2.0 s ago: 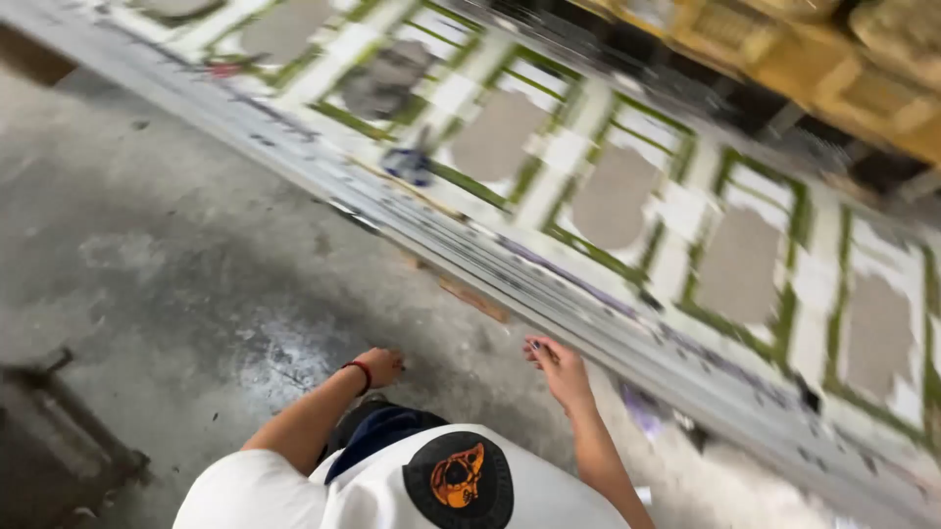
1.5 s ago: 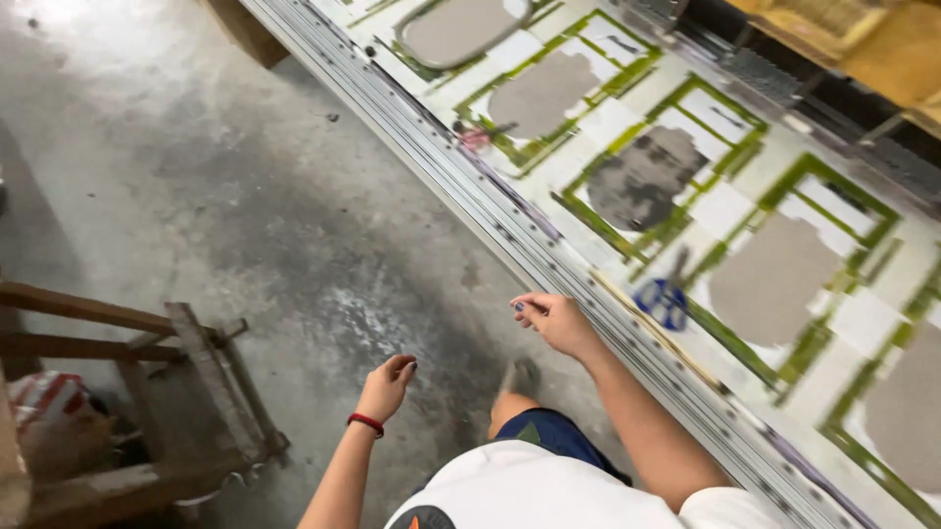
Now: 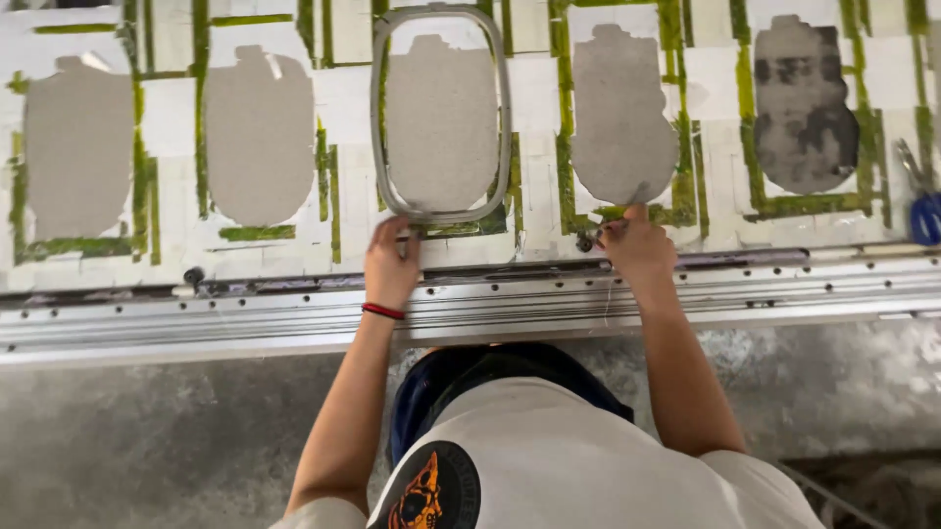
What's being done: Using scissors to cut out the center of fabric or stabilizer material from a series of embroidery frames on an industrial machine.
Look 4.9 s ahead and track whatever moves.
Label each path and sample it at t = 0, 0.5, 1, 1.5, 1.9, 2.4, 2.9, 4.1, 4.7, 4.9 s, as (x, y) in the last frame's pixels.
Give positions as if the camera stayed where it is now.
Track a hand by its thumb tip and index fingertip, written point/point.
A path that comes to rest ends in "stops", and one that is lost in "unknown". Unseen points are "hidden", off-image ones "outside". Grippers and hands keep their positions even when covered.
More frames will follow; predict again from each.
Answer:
gray embroidery hoop: (441, 115) (441, 115) (441, 115) (441, 115) (440, 110) (415, 84) (571, 127) (632, 98) (628, 108) (624, 102)
pink-handled scissors: (617, 225) (667, 233) (771, 228) (826, 217) stops
left hand: (414, 238)/(410, 220) (420, 176)/(402, 137) (605, 236)/(617, 219) (522, 229)/(526, 210) (475, 216)/(472, 207) (411, 162)/(432, 132) (621, 225)/(613, 197) (575, 163)/(556, 136) (580, 179)/(564, 152) (578, 176)/(561, 149)
right hand: (611, 227)/(627, 224) (655, 255)/(676, 238) (770, 253)/(778, 224) (841, 210)/(838, 195) (750, 232)/(740, 209) (703, 222)/(687, 197) (658, 148)/(632, 154) (701, 138)/(724, 97) (692, 156)/(700, 127) (691, 148)/(698, 119)

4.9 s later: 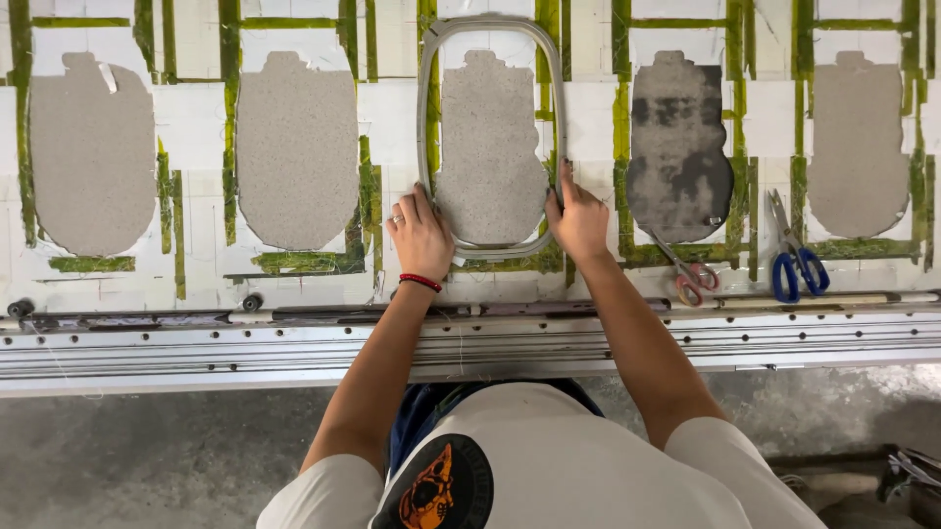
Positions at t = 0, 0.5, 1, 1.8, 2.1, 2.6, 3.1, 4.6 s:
blue-handled scissors: (793, 257) (793, 257) (793, 257) (779, 248) (646, 281) (547, 242) (558, 233) hidden
left hand: (437, 213)/(418, 185) (435, 206)/(417, 179) (437, 202)/(418, 176) (445, 212)/(442, 185) (447, 213)/(450, 199) (506, 182)/(514, 177) (536, 163)/(537, 173) (560, 156)/(554, 166)
right hand: (554, 190)/(560, 160) (554, 187)/(560, 157) (681, 210)/(709, 182) (759, 269)/(785, 267) (652, 266)/(619, 283) (537, 228)/(534, 255) (543, 217)/(542, 248) unknown

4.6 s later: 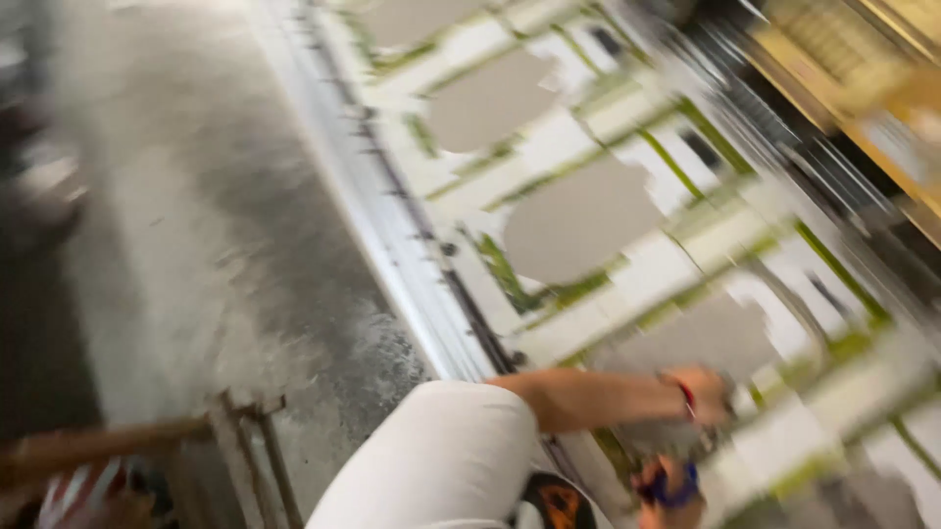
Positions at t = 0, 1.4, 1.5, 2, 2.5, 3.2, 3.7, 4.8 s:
blue-handled scissors: hidden (701, 489) (711, 491) (718, 491) (733, 481) (790, 473) (799, 468) (812, 453)
strip of white stabilizer with green tape: hidden (725, 437) (723, 436) (718, 436) (737, 433) (740, 437) (752, 436) (758, 436)
left hand: (725, 425)/(708, 423) (735, 433)/(722, 443) (732, 433)/(717, 442) (722, 430)/(705, 440) (742, 434)/(728, 444) (742, 431)/(731, 439) (755, 432)/(737, 440) (762, 432)/(737, 436)

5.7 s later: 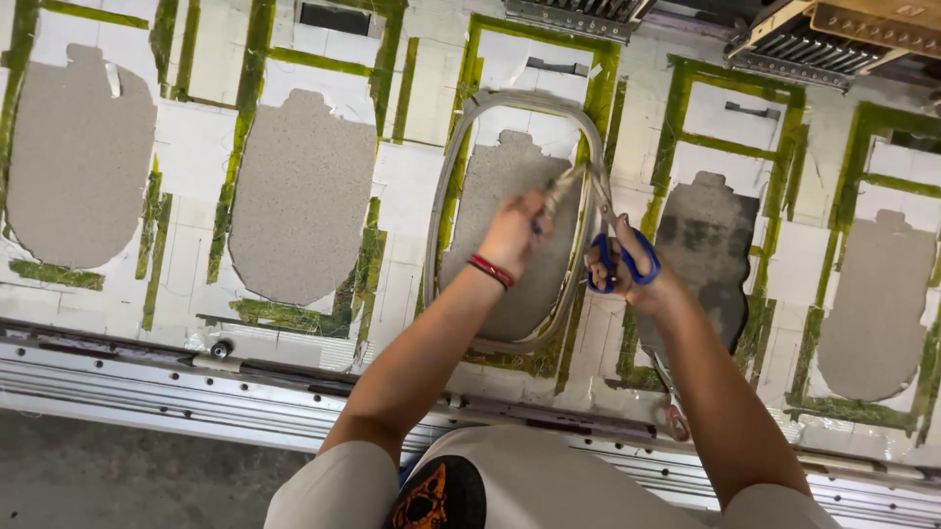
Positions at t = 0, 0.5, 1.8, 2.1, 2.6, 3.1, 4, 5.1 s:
blue-handled scissors: (616, 240) (604, 232) (605, 193) (592, 218) (600, 334) (473, 371) (431, 344) (425, 302)
strip of white stabilizer with green tape: (562, 191) (603, 175) (557, 188) (465, 221) (222, 294) (264, 320) stops
left hand: (553, 192)/(563, 207) (606, 163)/(603, 188) (541, 227)/(546, 244) (455, 245)/(466, 250) (256, 337)/(252, 338) (363, 279)/(369, 260) (456, 226)/(453, 234) (456, 224)/(449, 236)
right hand: (619, 210)/(587, 254) (598, 202)/(579, 242) (582, 176)/(592, 211) (570, 208)/(578, 238) (588, 325)/(585, 343) (463, 362)/(457, 380) (421, 341)/(438, 370) (417, 307)/(432, 327)

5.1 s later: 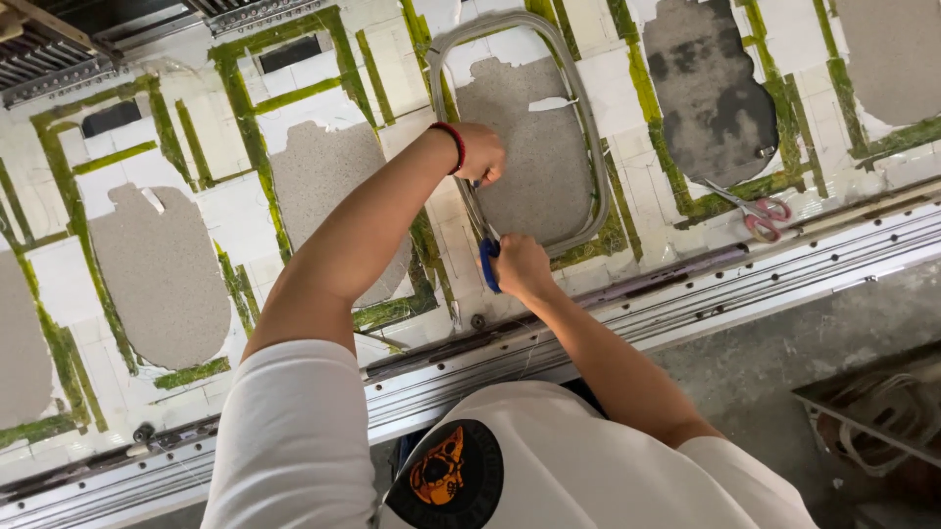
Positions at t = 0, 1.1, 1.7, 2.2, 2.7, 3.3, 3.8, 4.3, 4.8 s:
blue-handled scissors: (487, 250) (469, 223) (469, 209) (462, 204) (461, 196) (450, 184) (451, 178) (455, 173) (459, 162)
long white stabilizer strip: (475, 184) (477, 173) (480, 163) (477, 152) (480, 143) (473, 129) (469, 109) (466, 94) (464, 63)
left hand: (477, 175)/(476, 188) (477, 176)/(479, 176) (484, 163)/(483, 165) (489, 149)/(487, 151) (493, 133)/(494, 135) (487, 112)/(491, 112) (487, 89)/(492, 88) (479, 69)/(489, 77) (476, 34)/(486, 39)
right hand: (483, 256)/(503, 269) (456, 236)/(486, 244) (454, 221)/(482, 235) (446, 212)/(479, 226) (442, 205)/(479, 219) (439, 193)/(467, 210) (437, 184)/(469, 195) (438, 180)/(472, 186) (449, 166)/(476, 175)

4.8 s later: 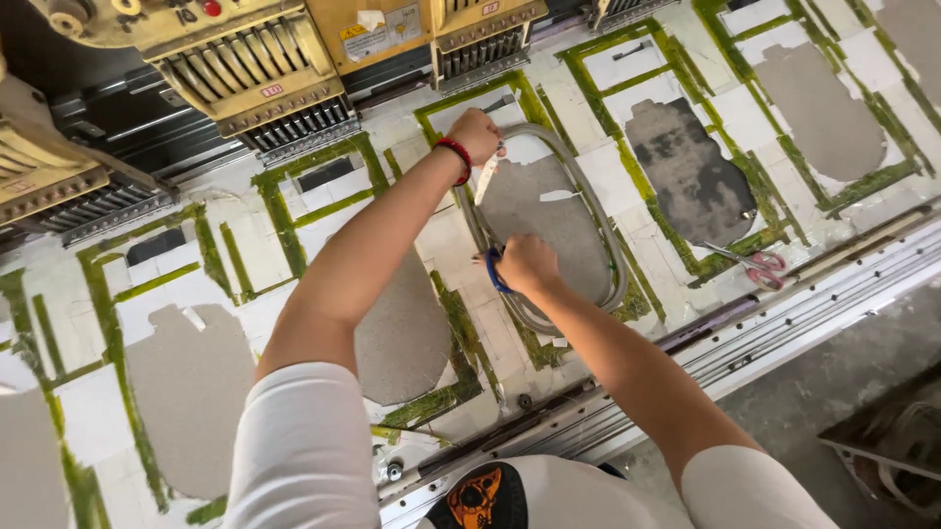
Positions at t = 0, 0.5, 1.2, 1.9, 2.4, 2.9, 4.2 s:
blue-handled scissors: (493, 257) (486, 259) (471, 243) (485, 260) (480, 249) (478, 233) (939, 452)
long white stabilizer strip: (487, 173) (484, 177) (488, 171) (492, 163) (488, 164) (516, 139) (632, 318)
left hand: (497, 151)/(504, 153) (496, 156)/(500, 149) (511, 128)/(512, 123) (501, 138)/(520, 116) (497, 146)/(513, 124) (526, 100)/(542, 68) (616, 307)/(632, 301)
right hand: (485, 262)/(509, 267) (489, 253)/(490, 272) (468, 244)/(477, 251) (465, 253)/(503, 282) (456, 244)/(496, 274) (460, 231)/(490, 253) (928, 453)/(927, 470)

